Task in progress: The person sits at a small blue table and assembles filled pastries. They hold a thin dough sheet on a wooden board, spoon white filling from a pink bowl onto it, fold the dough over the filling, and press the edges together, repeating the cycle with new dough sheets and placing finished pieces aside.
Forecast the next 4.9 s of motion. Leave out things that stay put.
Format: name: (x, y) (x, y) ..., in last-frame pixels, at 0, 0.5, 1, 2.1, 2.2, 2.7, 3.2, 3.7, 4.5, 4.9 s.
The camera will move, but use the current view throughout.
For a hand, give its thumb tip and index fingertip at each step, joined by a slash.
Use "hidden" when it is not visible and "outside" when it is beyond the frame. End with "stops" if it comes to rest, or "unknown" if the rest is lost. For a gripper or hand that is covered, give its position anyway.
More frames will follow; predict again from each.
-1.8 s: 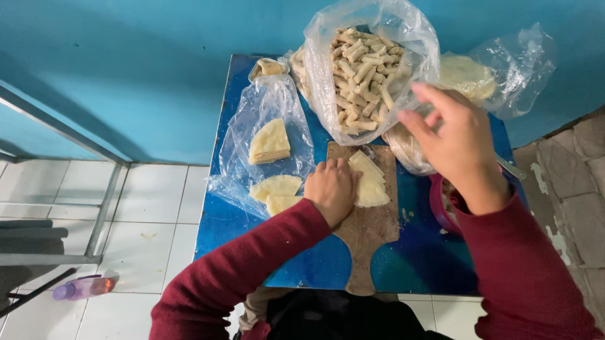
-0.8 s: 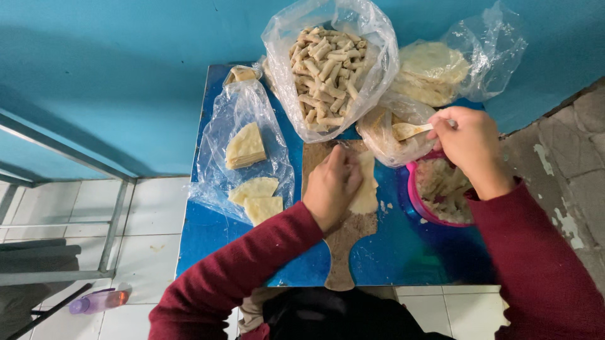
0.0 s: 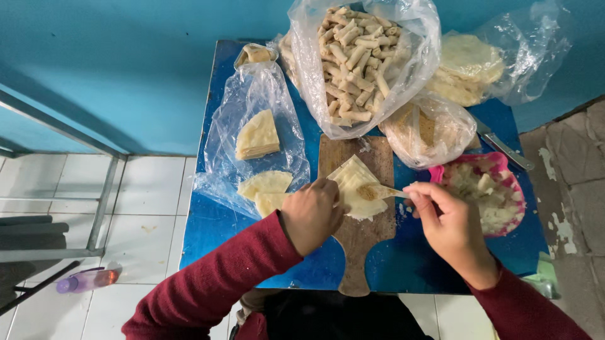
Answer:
small white plastic spoon: (384, 193) (376, 201) (445, 148) (440, 154) stops
thin wedge-shaped dough sheet: (359, 194) (353, 200) (354, 203) (361, 192) (360, 193) (366, 196) (368, 194) (371, 193) (375, 190) (373, 188)
left hand: (344, 209)/(331, 200) (337, 213)/(331, 203) (336, 215)/(331, 207) (359, 208)/(359, 203) (359, 210)/(358, 204) (359, 224)/(368, 209) (368, 213)/(365, 204) (361, 214)/(366, 203) stops
right hand: (414, 195)/(408, 190) (405, 204)/(400, 199) (466, 151)/(466, 146) (375, 211)/(374, 197) (377, 206)/(374, 194) (380, 213)/(380, 196) (379, 211)/(381, 206) (387, 211)/(377, 201) (384, 199)/(385, 192) (383, 198)/(384, 193)

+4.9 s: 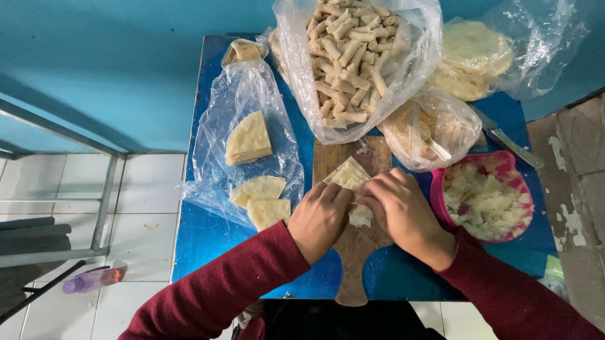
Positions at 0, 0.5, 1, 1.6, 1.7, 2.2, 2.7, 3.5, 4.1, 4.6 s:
small white plastic spoon: (435, 145) (435, 145) (435, 145) (437, 144) (438, 143) (440, 142) (449, 139) (377, 214) (451, 142) (451, 142)
left hand: (345, 214)/(349, 201) (344, 207)/(350, 191) (343, 209)/(339, 167) (336, 210)/(329, 179) (334, 210)/(327, 182) (344, 213)/(335, 197) (346, 210)/(339, 203) (342, 211)/(341, 194) (351, 211)/(353, 201) (353, 211)/(352, 199)
right hand: (363, 198)/(364, 193) (373, 193)/(367, 185) (357, 195)/(357, 176) (383, 127)/(399, 76) (399, 129)/(411, 99) (447, 153)/(449, 138) (480, 148)/(471, 141) (407, 247)/(394, 228) (401, 207)/(405, 193) (371, 218)/(381, 207)

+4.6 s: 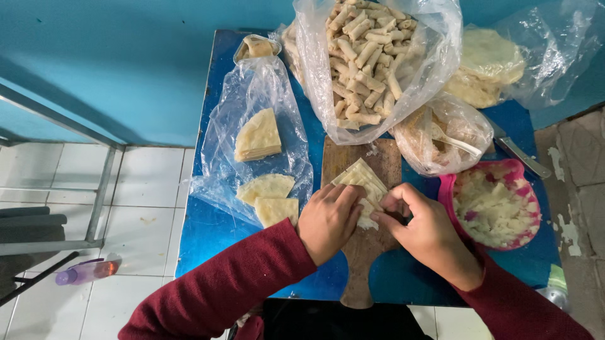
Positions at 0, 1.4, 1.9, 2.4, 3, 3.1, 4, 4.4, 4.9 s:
thin wedge-shaped dough sheet: (367, 194) (369, 190) (370, 187) (373, 188) (372, 183) (372, 181) (370, 169) (370, 162) hidden
left hand: (361, 208)/(361, 195) (363, 202)/(362, 200) (369, 201)/(364, 197) (368, 203)/(366, 197) (362, 205)/(366, 196) (362, 206)/(366, 196) (359, 189)/(364, 171) (352, 192)/(346, 176) (346, 190)/(338, 180)
right hand: (378, 216)/(388, 205) (374, 217)/(379, 192) (380, 199)/(385, 188) (381, 211)/(379, 201) (385, 197)/(382, 193) (382, 203)/(383, 197) (390, 191)/(380, 177) (375, 169)/(376, 157) (435, 105)/(441, 86)

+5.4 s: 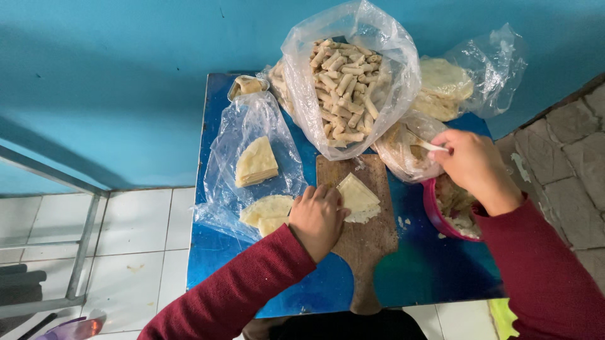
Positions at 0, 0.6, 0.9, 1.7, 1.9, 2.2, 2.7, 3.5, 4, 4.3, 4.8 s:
small white plastic spoon: (431, 146) (435, 142) (421, 171) (431, 163) (435, 147) (426, 149) stops
thin wedge-shaped dough sheet: (358, 196) (358, 196) (358, 196) (361, 192) (362, 192) (362, 193) (359, 190) (359, 185) (358, 181) (358, 181) (357, 175)
left hand: (346, 211)/(337, 204) (344, 206)/(338, 201) (343, 204)/(339, 196) (352, 198)/(353, 186) (356, 198)/(358, 187) (356, 198)/(359, 186) (352, 205)/(359, 192) (359, 197)/(356, 190) (352, 199)/(354, 189) (355, 185)/(355, 180) (350, 190)/(354, 182)
right hand: (429, 151)/(434, 142) (467, 142)/(461, 139) (457, 173)/(448, 168) (455, 180)/(453, 164) (443, 171)/(443, 151) (378, 207)/(382, 200) (376, 201)/(376, 191) (370, 196)/(374, 193) (369, 194)/(366, 189) (366, 186)/(368, 182) (370, 180)/(367, 177)

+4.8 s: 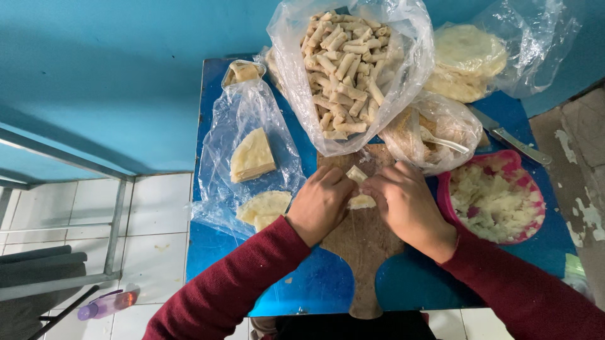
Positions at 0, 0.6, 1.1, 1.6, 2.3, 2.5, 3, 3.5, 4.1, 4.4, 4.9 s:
small white plastic spoon: (445, 143) (445, 143) (445, 143) (443, 141) (439, 138) (447, 137) (429, 164) (378, 200) (444, 143) stops
thin wedge-shaped dough sheet: (361, 201) (361, 201) (361, 201) (361, 201) (361, 201) (361, 201) (361, 201) (356, 196) (361, 196) (358, 192) (359, 187)
left hand: (346, 200)/(351, 191) (345, 194)/(348, 183) (339, 199)/(329, 193) (333, 199)/(326, 190) (341, 199)/(334, 193) (344, 199)/(337, 194) (343, 202)/(338, 188) (338, 201)/(337, 184) (355, 202)/(356, 183) (350, 203)/(358, 179) (351, 204)/(355, 192)
right hand: (368, 190)/(365, 186) (365, 192)/(359, 185) (355, 186)/(354, 174) (374, 130)/(383, 93) (443, 140)/(442, 135) (462, 137)/(460, 133) (466, 169)/(459, 165) (406, 230)/(393, 213) (391, 200)/(400, 199) (376, 205)/(382, 198) (374, 204)/(371, 190)

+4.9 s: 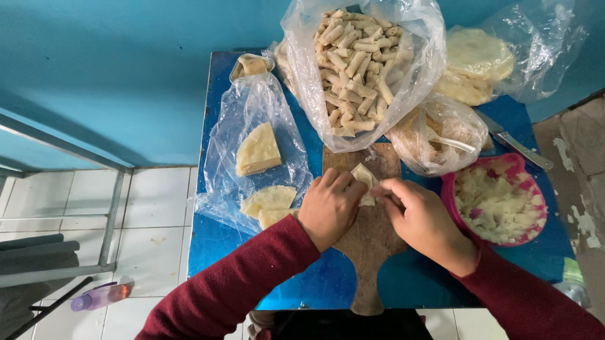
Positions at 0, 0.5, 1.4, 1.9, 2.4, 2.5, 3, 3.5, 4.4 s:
thin wedge-shaped dough sheet: (366, 183) (364, 185) (363, 179) (363, 170) (362, 170) (361, 167) (361, 166) (358, 166) hidden
left hand: (357, 200)/(363, 189) (362, 211)/(363, 188) (357, 203)/(357, 194) (355, 191)/(357, 182) (355, 177)/(354, 173) (354, 183)/(356, 177) (355, 184)/(354, 176) (344, 185)/(350, 169) (346, 187)/(338, 181)
right hand: (381, 201)/(378, 187) (378, 206)/(377, 183) (372, 199)/(377, 194) (375, 188)/(366, 183) (373, 178)/(372, 175) (375, 178)/(370, 177) (373, 177)/(368, 171) (373, 179)/(366, 171) (404, 87)/(415, 37)

